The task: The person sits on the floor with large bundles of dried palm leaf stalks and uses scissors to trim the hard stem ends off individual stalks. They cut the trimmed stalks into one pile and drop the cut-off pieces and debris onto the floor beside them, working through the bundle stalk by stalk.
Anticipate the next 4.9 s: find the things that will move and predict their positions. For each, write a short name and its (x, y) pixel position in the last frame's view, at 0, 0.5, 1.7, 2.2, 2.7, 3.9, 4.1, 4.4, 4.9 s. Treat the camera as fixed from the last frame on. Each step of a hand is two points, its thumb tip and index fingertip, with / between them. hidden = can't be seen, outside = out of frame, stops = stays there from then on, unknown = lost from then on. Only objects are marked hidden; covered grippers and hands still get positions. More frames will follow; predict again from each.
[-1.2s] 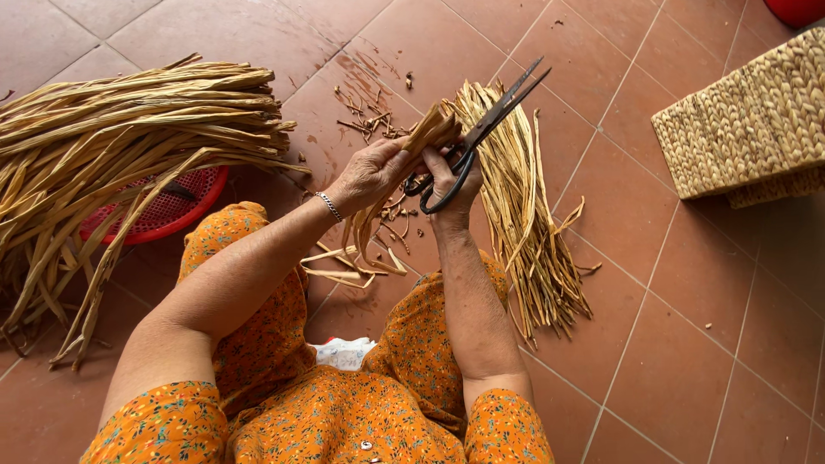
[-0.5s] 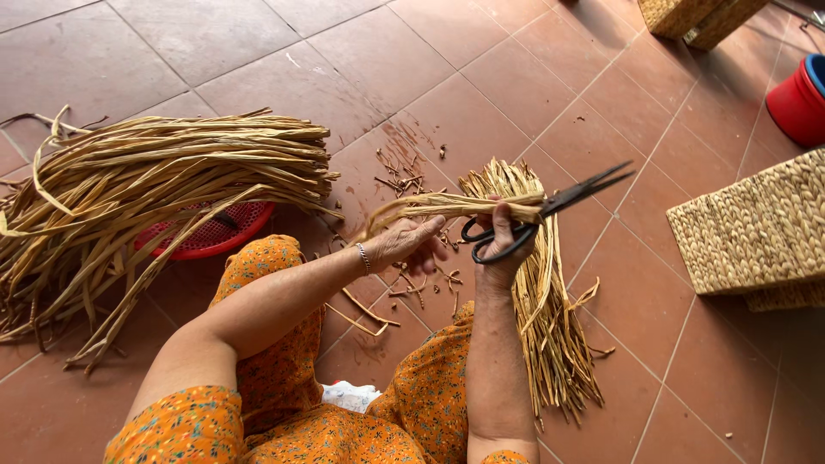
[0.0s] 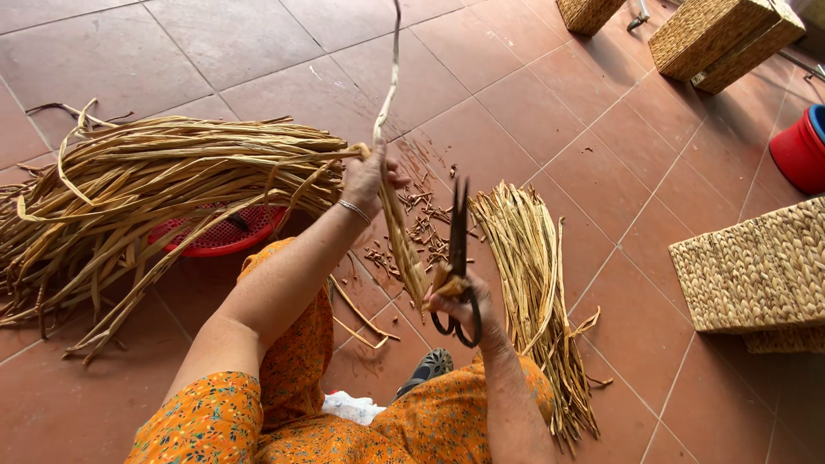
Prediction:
large black scissors: (458, 273) (423, 316) (400, 357) (454, 250) (460, 249) (434, 267) (448, 258) (468, 255) (494, 255)
small bunch of dried palm stalks: (396, 229) (359, 226) (347, 234) (333, 243) (331, 252) (335, 240) (333, 244) (328, 238) (341, 238)
left hand: (381, 139)/(386, 156) (320, 107)/(332, 120) (353, 111)/(363, 118) (395, 183)/(397, 188) (404, 206)/(403, 206) (374, 180)/(389, 181) (372, 193)/(387, 194) (377, 198)/(387, 193) (379, 166)/(383, 176)
right hand: (433, 300)/(435, 279) (412, 354)/(414, 328) (406, 388)/(403, 360) (455, 269)/(442, 254) (447, 264)/(450, 249) (460, 275)/(419, 268) (467, 268)/(428, 260) (478, 261)/(444, 261) (490, 254)/(472, 253)

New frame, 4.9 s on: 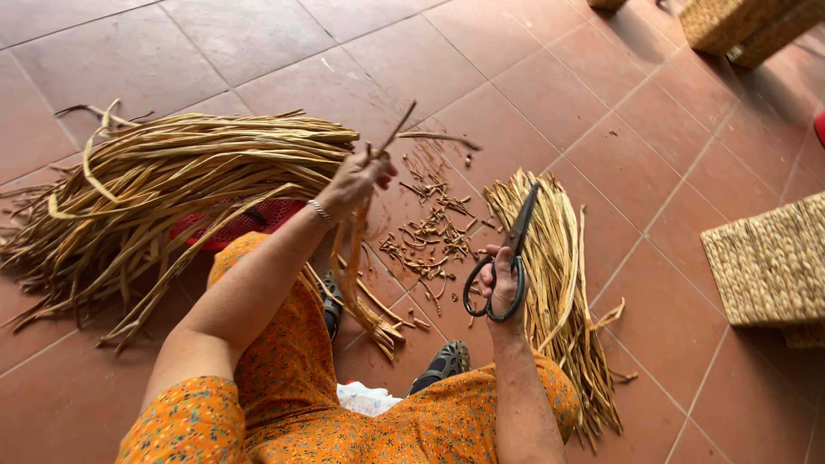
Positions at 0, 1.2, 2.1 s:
large black scissors: (511, 251) (459, 196) (624, 327)
small bunch of dried palm stalks: (355, 235) (387, 247) (529, 260)
left hand: (391, 160)/(396, 170) (452, 209)/(446, 180) (436, 237)/(428, 232)
right hand: (506, 251)/(488, 249) (425, 219)/(438, 196) (646, 297)/(643, 301)

